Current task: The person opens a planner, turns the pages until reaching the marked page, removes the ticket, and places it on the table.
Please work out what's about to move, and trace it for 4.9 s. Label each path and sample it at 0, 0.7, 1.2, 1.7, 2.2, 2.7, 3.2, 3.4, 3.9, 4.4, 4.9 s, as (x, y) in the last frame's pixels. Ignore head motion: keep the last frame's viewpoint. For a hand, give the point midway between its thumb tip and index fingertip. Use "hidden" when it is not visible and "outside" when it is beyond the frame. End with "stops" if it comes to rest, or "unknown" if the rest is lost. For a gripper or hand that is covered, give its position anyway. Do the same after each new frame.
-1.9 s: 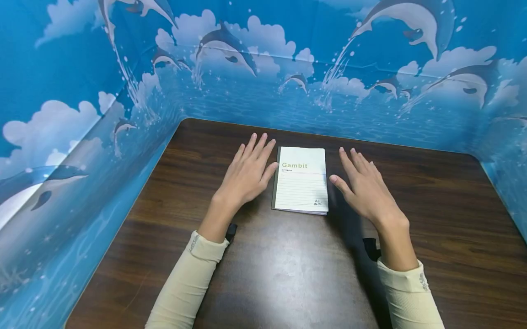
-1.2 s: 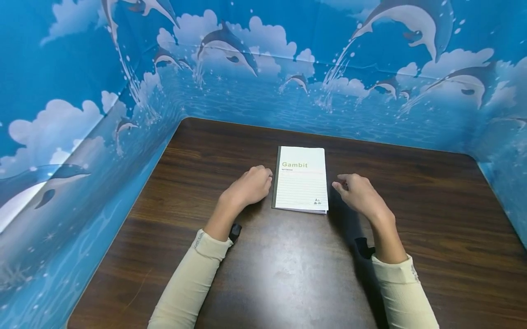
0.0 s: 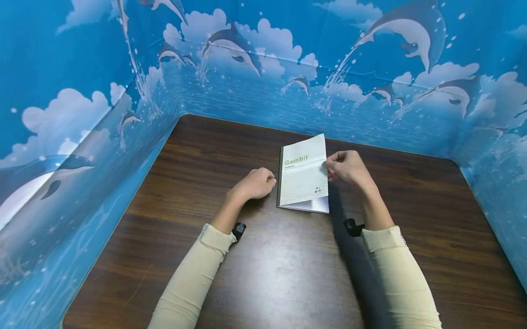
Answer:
white Gambit lined notebook: (303, 177) (296, 178) (278, 175) (278, 177) (280, 178) stops
left hand: (268, 184) (249, 175) (230, 166) (227, 178) (225, 185) stops
right hand: (319, 165) (277, 147) (246, 154) (251, 173) (290, 174) (313, 168) (313, 168) (313, 168) (312, 169) (317, 171) (321, 172)

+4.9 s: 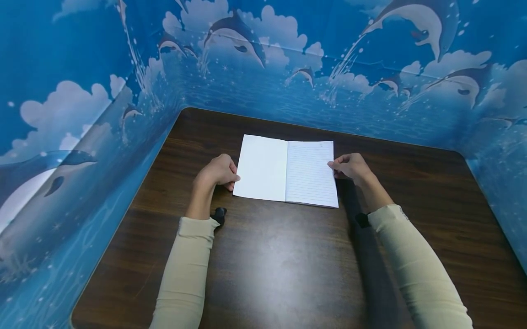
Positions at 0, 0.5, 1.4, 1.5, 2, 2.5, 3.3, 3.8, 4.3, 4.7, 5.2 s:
right hand: (325, 166) (326, 154) (283, 129) (274, 129) (241, 142) (237, 154) (238, 161) (272, 156) (306, 156) (318, 154) (318, 157)

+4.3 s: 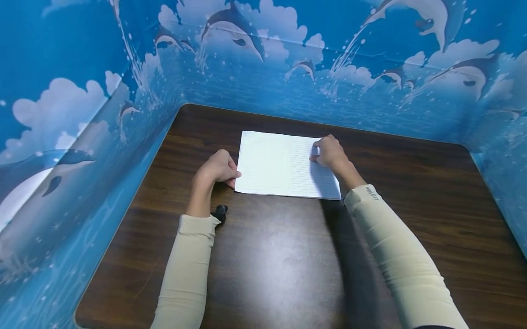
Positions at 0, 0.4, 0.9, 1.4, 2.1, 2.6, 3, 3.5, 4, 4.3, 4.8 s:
right hand: (307, 153) (319, 151) (319, 153) (326, 156) (328, 156) (331, 146) (329, 134) (306, 119) (271, 118) (253, 124) (237, 137)

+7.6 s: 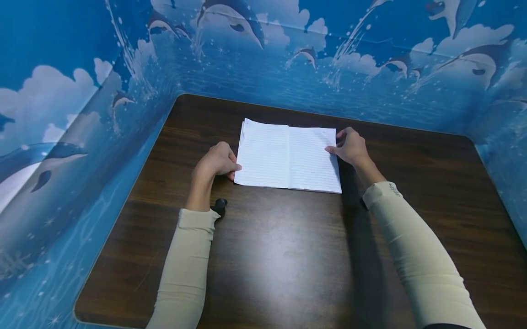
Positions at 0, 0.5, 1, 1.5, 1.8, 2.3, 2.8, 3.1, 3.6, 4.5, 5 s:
right hand: (326, 143) (329, 144) (329, 143) (330, 134) (326, 124) (304, 110) (262, 109) (247, 119) (239, 137) (260, 142) (306, 144)

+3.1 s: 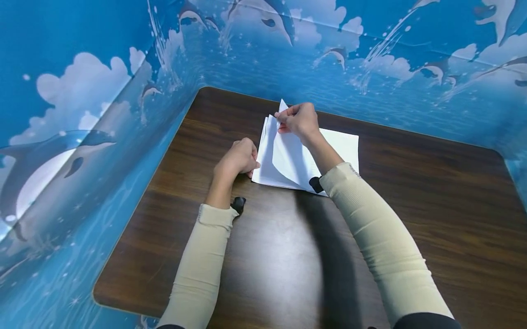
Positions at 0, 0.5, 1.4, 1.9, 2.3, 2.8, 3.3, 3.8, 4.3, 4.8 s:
right hand: (271, 117) (260, 135) (281, 141) (328, 146) (345, 146) (345, 150) (349, 148) (352, 151) (352, 151) (356, 147)

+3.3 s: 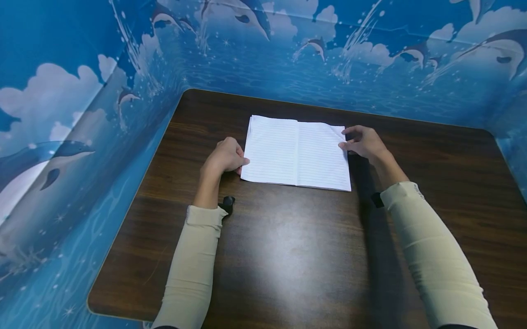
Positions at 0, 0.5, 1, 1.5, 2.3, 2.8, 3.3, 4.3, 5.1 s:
right hand: (336, 140) (338, 143) (338, 143) (342, 138) (333, 143) (332, 140) (334, 142) (330, 115) (274, 107)

